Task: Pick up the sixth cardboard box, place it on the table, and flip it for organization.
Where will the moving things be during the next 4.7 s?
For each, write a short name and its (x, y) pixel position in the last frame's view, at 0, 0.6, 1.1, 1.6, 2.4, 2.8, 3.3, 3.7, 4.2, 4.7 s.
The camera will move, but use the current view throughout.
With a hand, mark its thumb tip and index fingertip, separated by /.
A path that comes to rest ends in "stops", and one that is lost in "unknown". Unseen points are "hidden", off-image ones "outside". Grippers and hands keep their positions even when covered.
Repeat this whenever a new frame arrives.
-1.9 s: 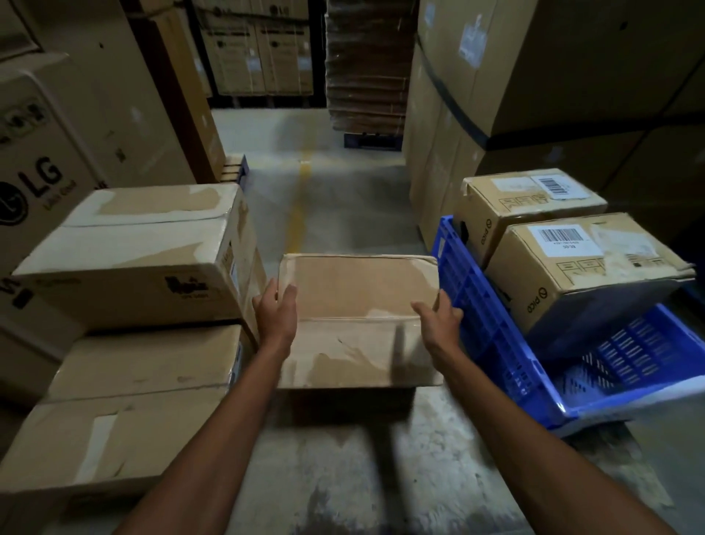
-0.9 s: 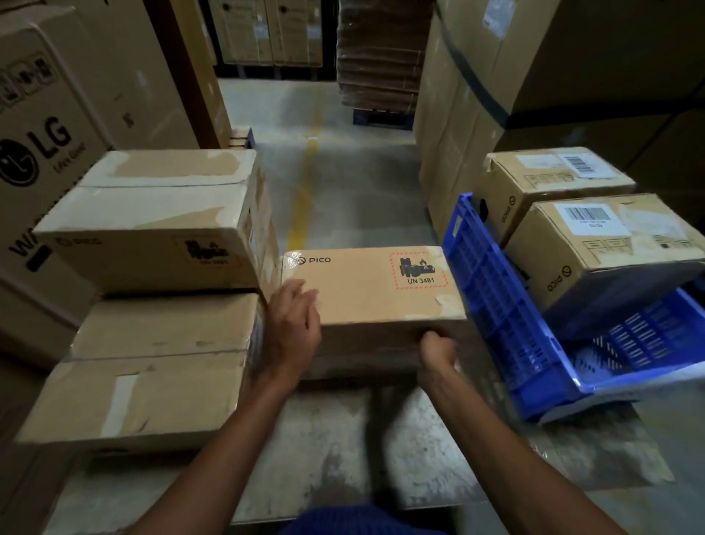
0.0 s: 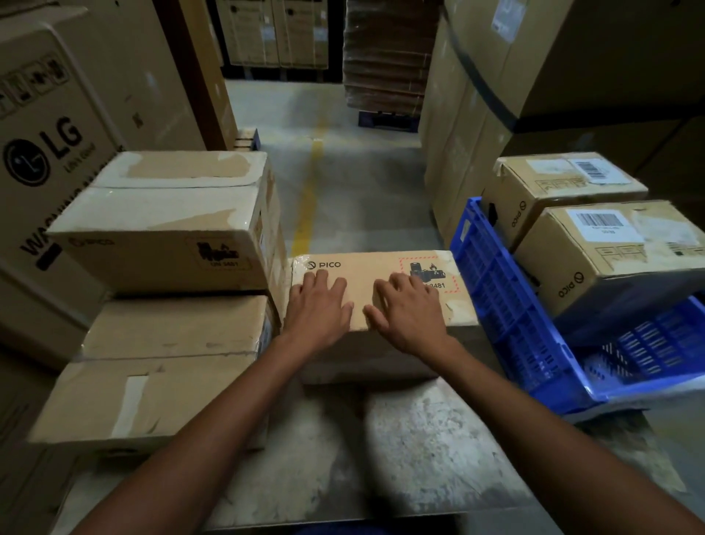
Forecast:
taped PICO cardboard box: (372, 309) (376, 310) (383, 298) (355, 315) (372, 302) (372, 302) (372, 302) (372, 302) (376, 309) (374, 326)
left hand: (350, 298)/(340, 281) (340, 281)/(325, 264) (344, 271)/(316, 253) (309, 187)/(288, 188) (352, 305)/(356, 288) (361, 284)/(362, 279) (365, 253)/(359, 263) (361, 245)/(359, 232) (326, 243)/(353, 257) (300, 269)/(347, 275)
right hand: (368, 303)/(382, 287) (412, 286)/(425, 270) (440, 264)/(463, 237) (377, 237)/(381, 228) (391, 309)/(389, 286) (388, 289)/(393, 295) (379, 251)/(393, 270) (370, 248)/(378, 242) (438, 240)/(407, 252) (458, 272)/(424, 293)

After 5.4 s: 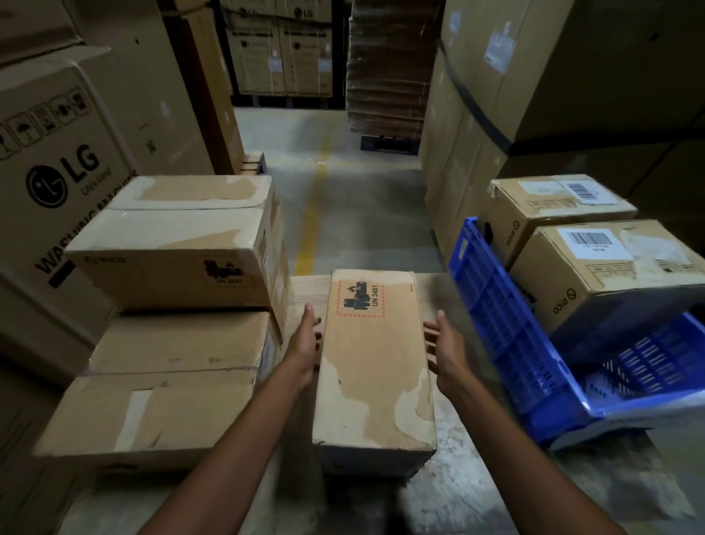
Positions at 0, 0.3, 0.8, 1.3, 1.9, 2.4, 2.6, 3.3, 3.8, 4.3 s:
taped PICO cardboard box: (374, 372) (373, 372) (375, 329) (372, 312) (371, 315) (371, 315) (375, 316) (437, 325) (429, 325) (320, 403)
left hand: (310, 302)/(328, 320) (319, 265)/(354, 288) (303, 227)/(333, 236) (326, 275)/(326, 279) (370, 308)/(364, 283) (364, 273)/(365, 254) (342, 260)/(342, 244) (381, 308)/(370, 309) (362, 260)/(352, 265) (234, 332)/(201, 311)
right hand: (438, 314)/(418, 326) (423, 280)/(392, 302) (450, 250)/(405, 265) (420, 278)/(415, 284) (383, 316)/(385, 304) (368, 279)/(373, 268) (352, 277)/(379, 267) (493, 283)/(485, 284) (502, 322)/(500, 305) (408, 366)/(400, 352)

